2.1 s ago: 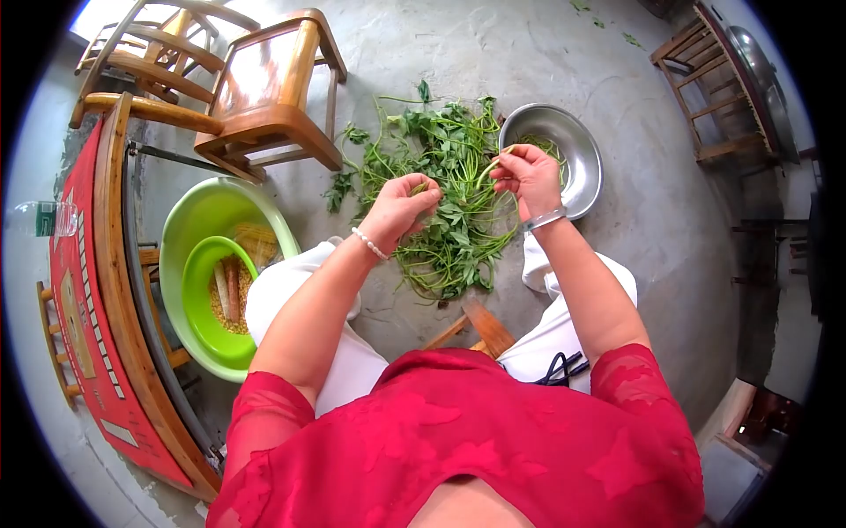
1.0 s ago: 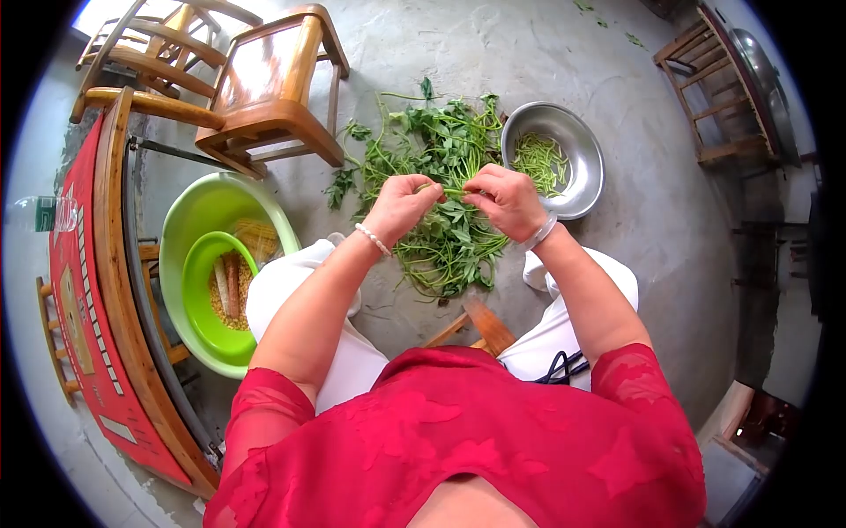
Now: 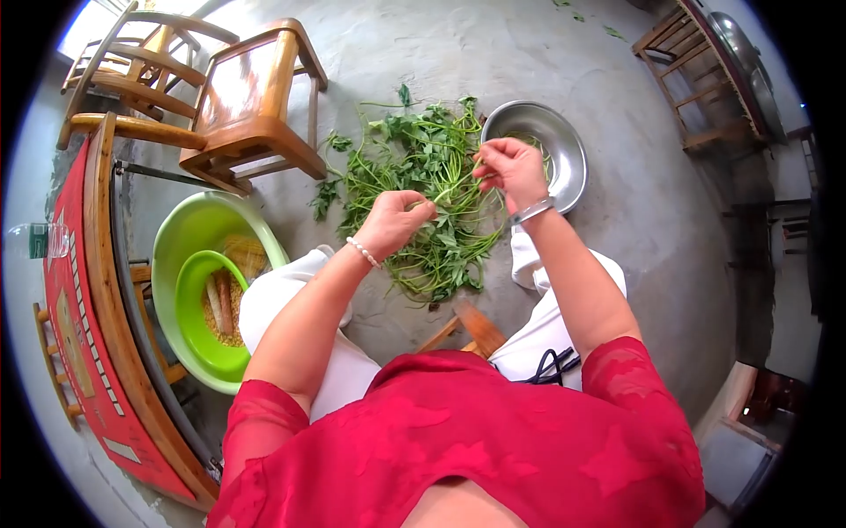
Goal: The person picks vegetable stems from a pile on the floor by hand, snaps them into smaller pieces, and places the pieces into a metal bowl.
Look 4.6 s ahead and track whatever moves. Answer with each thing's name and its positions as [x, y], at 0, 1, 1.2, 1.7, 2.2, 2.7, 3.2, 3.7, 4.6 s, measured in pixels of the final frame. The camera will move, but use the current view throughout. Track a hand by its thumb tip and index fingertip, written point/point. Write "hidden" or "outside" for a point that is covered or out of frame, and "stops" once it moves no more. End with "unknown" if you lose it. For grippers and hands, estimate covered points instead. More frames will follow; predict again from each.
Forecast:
thin green vegetable stem: [460, 180] [434, 196] [431, 199] [448, 182] [549, 123] hidden hidden hidden hidden
left hand: [433, 205]/[434, 218] [425, 195]/[421, 177] [427, 198]/[424, 193] [422, 201]/[418, 199] [417, 198]/[413, 197] [390, 190]/[392, 196] [261, 201]/[267, 223] [259, 435]/[260, 439] [300, 471]/[290, 464]
right hand: [483, 148]/[479, 148] [438, 202]/[437, 200] [434, 209]/[432, 208] [459, 172]/[456, 175] [545, 136]/[544, 131] [586, 124]/[586, 120] [565, 130]/[560, 124] [533, 144]/[528, 139] [511, 159]/[506, 155]

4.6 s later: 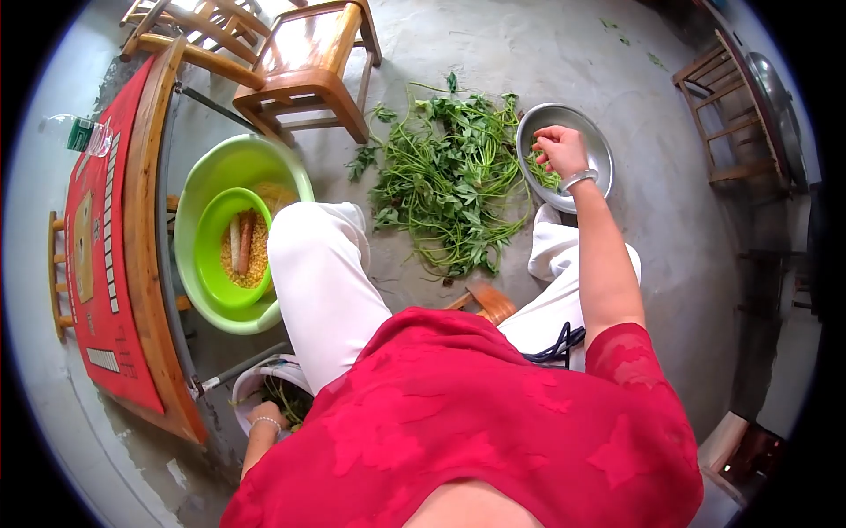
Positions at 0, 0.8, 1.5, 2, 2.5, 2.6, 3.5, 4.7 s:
bunch of leafy green stems: hidden hidden hidden hidden hidden [473, 149] [461, 120] [463, 140]
left hand: [281, 417]/[273, 409] [280, 417]/[281, 409] [251, 289]/[247, 290] [393, 180]/[393, 163] [395, 172]/[398, 151] [396, 170]/[394, 153] [400, 172]/[394, 158] [459, 155]/[457, 146]
right hand: [542, 138]/[538, 135] [530, 144]/[525, 142] [520, 156]/[515, 153] [531, 159]/[524, 157] [487, 162]/[490, 151] [483, 156]/[488, 146] [482, 126]/[485, 126] [466, 123]/[458, 127]

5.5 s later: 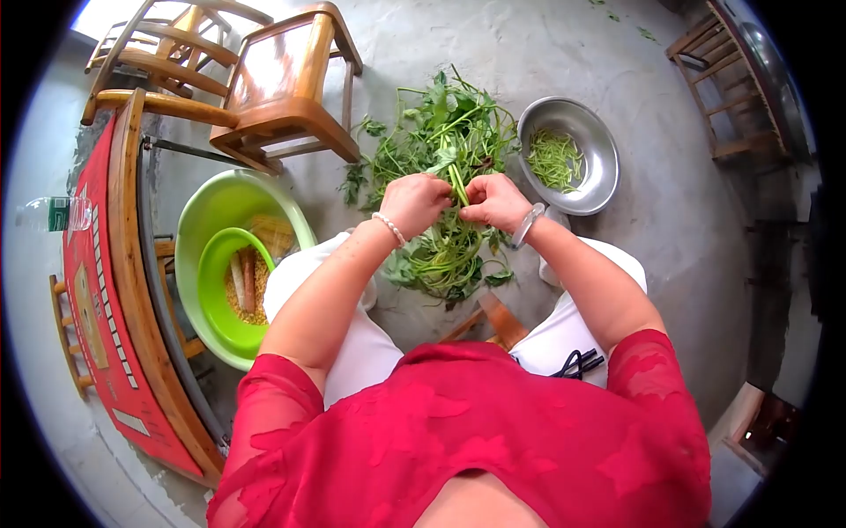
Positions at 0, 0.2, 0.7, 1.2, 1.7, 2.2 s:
bunch of leafy green stems: [459, 187] [456, 200] [450, 196] [467, 183] [470, 175] [485, 174]
left hand: [445, 202]/[445, 197] [405, 181]/[404, 181] [425, 161]/[429, 166] [467, 202]/[469, 200] [460, 193]/[459, 188] [454, 175]/[446, 191]
right hand: [460, 214]/[465, 207] [466, 231]/[473, 222] [462, 234]/[456, 222] [466, 182]/[459, 180] [470, 181]/[466, 174] [487, 181]/[490, 176]

